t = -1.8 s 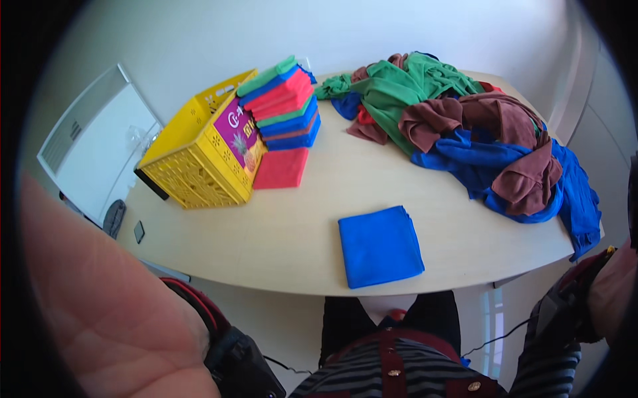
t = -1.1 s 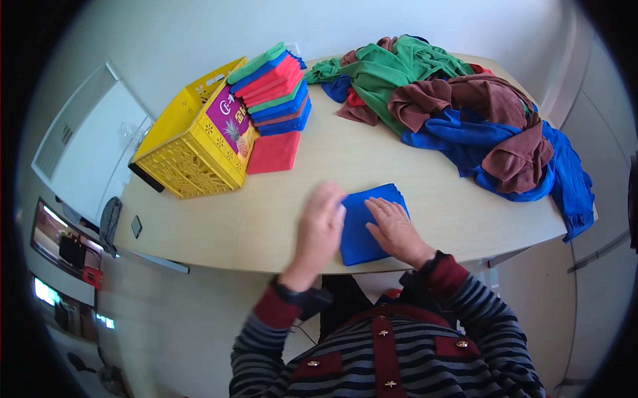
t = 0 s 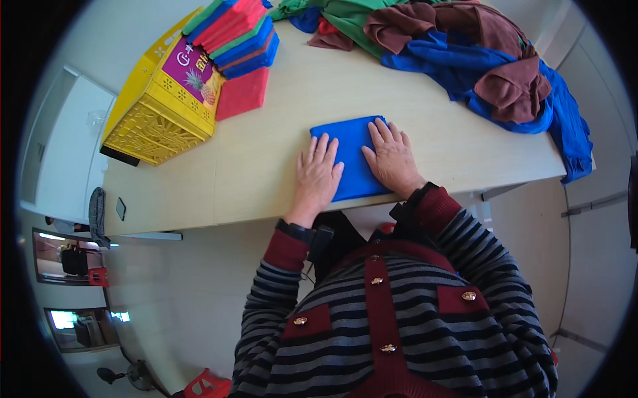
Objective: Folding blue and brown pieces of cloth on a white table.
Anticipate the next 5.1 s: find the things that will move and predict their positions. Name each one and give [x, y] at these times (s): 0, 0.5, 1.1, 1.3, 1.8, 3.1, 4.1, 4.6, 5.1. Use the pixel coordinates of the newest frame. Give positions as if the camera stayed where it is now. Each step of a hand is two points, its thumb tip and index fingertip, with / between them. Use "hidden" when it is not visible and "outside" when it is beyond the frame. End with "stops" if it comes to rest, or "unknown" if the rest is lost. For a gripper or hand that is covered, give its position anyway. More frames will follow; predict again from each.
folded blue cloth: [354, 159] [354, 159] [354, 159] [354, 159] [338, 174] [239, 91] [238, 84] stops
left hand: [340, 165]/[333, 140] [334, 162]/[330, 138] [325, 143]/[319, 125] [312, 144]/[303, 132] [323, 163]/[323, 163] [230, 106]/[236, 111] [505, 343]/outside [400, 264]/[396, 288] [382, 160]/[387, 163]
right hand: [365, 150]/[374, 125] [360, 164]/[366, 135] unknown

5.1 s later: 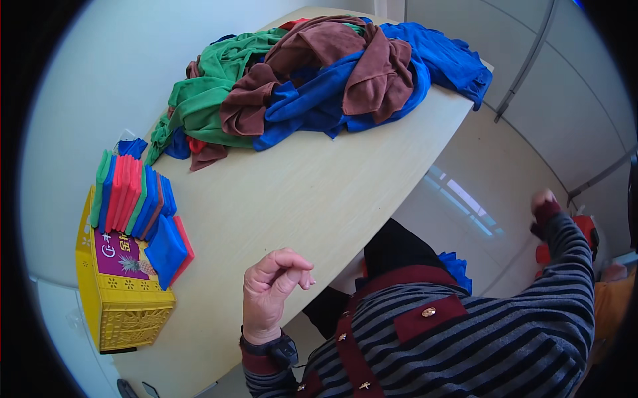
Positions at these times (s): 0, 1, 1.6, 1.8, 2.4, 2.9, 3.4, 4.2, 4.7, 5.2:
brown cloth: [379, 81] [377, 72] [305, 237] [264, 242] [259, 257] [216, 212] [236, 233] [238, 257] [241, 262] [236, 275]
left hand: [301, 270]/[307, 268] [285, 257]/[281, 248] [207, 282]/[207, 281] [154, 308]/[158, 303] [112, 343]/[107, 326] [97, 291]/[96, 281] [197, 339]/[197, 335] [199, 353]/[198, 350] [198, 302]/[199, 293] [228, 266]/[211, 239]
right hand: [527, 203]/[529, 196] [318, 100]/[321, 100] [300, 213]/[297, 207] [334, 164]/[333, 158] [378, 103]/[372, 100] [373, 30]/[368, 29] [390, 130]/[386, 132] [401, 134]/[390, 136] [292, 200]/[281, 202] [234, 264]/[211, 260]

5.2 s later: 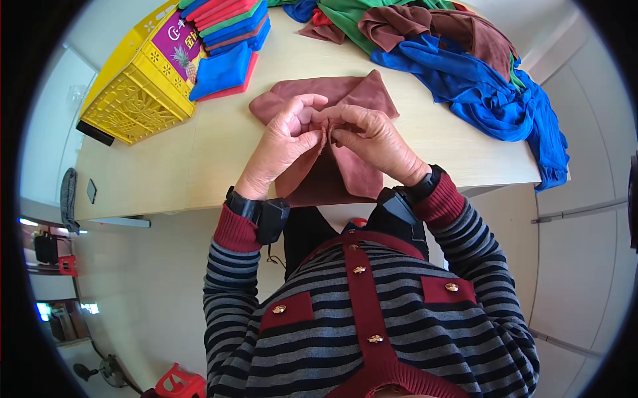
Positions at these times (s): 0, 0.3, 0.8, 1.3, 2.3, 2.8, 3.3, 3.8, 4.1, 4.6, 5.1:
brown cloth: [329, 144] [327, 147] [327, 128] [346, 95] [337, 86] [330, 77] [320, 119] [311, 118] [311, 119] [307, 118] [306, 116]
left hand: [322, 133]/[327, 103] [321, 132]/[328, 100] [324, 205]/[322, 195] [180, 135]/[171, 135] [194, 42]/[187, 40] [212, 66]/[214, 60] [287, 191]/[287, 179] [247, 164]/[248, 164] [240, 156]/[242, 155] [237, 159]/[239, 154] [236, 160]/[239, 161]
right hand: [332, 136]/[317, 117] [331, 135]/[317, 123] [340, 59]/[331, 54] [445, 0]/outside [454, 19]/[445, 14] [397, 118]/[389, 103] [304, 187]/[300, 180] [386, 135]/[382, 129] [387, 132]/[383, 128] [379, 134]/[374, 123] [380, 134]/[377, 130]

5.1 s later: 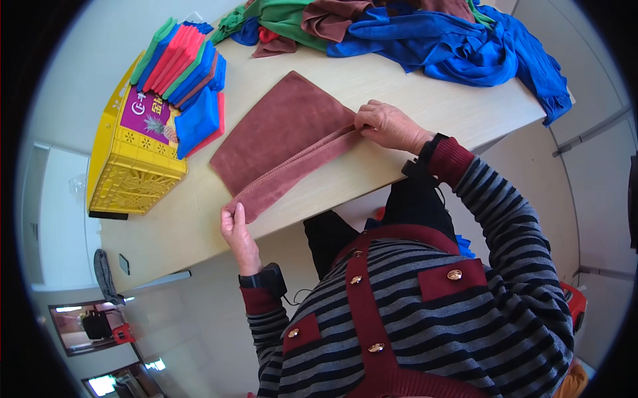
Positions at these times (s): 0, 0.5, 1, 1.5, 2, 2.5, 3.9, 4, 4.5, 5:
brown cloth: [284, 141] [259, 155] [276, 150] [275, 109] [306, 150] stops
left hand: [237, 204]/[240, 205] [184, 201]/[192, 206] [139, 146]/[147, 148] [202, 182]/[201, 176] [255, 235]/[254, 228] [286, 178]/[275, 155] [278, 125]/[265, 109] [276, 124]/[263, 111] [247, 146]/[231, 137] [287, 200]/[272, 177]
right hand: [366, 130]/[361, 127] [359, 93]/[358, 89] [352, 15]/[340, 9] [379, 95]/[375, 89] [392, 177]/[390, 173] [317, 163]/[315, 133] [298, 116]/[300, 92] [301, 113]/[302, 90] [351, 91]/[352, 69] [338, 177]/[326, 147]

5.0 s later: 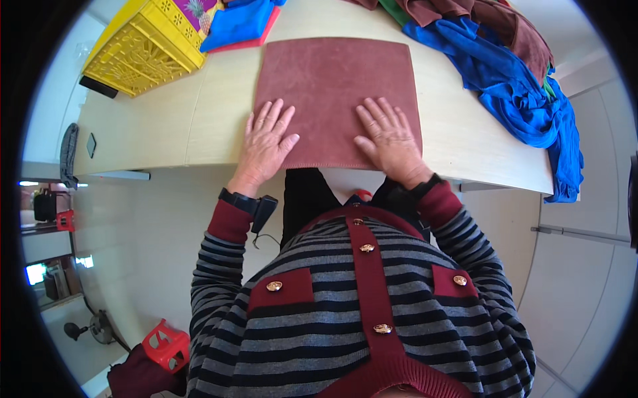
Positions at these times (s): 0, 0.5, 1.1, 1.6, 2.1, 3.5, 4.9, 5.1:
left hand: [294, 138]/[291, 108] [257, 170]/[265, 152] [247, 103]/[246, 101] [257, 92]/[248, 85] [256, 107]/[245, 87] [313, 114]/[313, 87] [316, 120]/[314, 96] [284, 115]/[278, 93]
right hand: [357, 140]/[360, 107] [401, 175]/[396, 139] [409, 98]/[405, 98] [405, 93]/[409, 93] [411, 107]/[415, 97] [329, 111]/[336, 88] [339, 120]/[344, 96] [350, 116]/[358, 92]

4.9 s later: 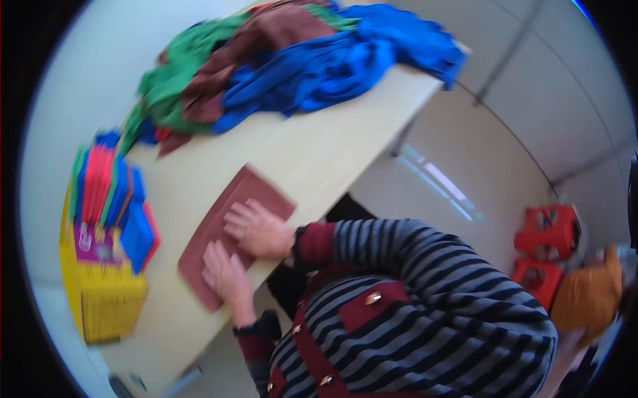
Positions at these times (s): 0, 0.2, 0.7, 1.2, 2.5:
brown cloth: [233, 235] [233, 235] [233, 235] [223, 253] [215, 267]
left hand: [232, 257]/[215, 244] [216, 272]/[199, 262] [198, 278]/[185, 280] [211, 281]/[202, 268] [225, 301]/[193, 282]
right hand: [240, 245]/[227, 227] [242, 236]/[231, 214] [249, 218]/[238, 197] [258, 210]/[244, 191] [228, 241]/[211, 221]

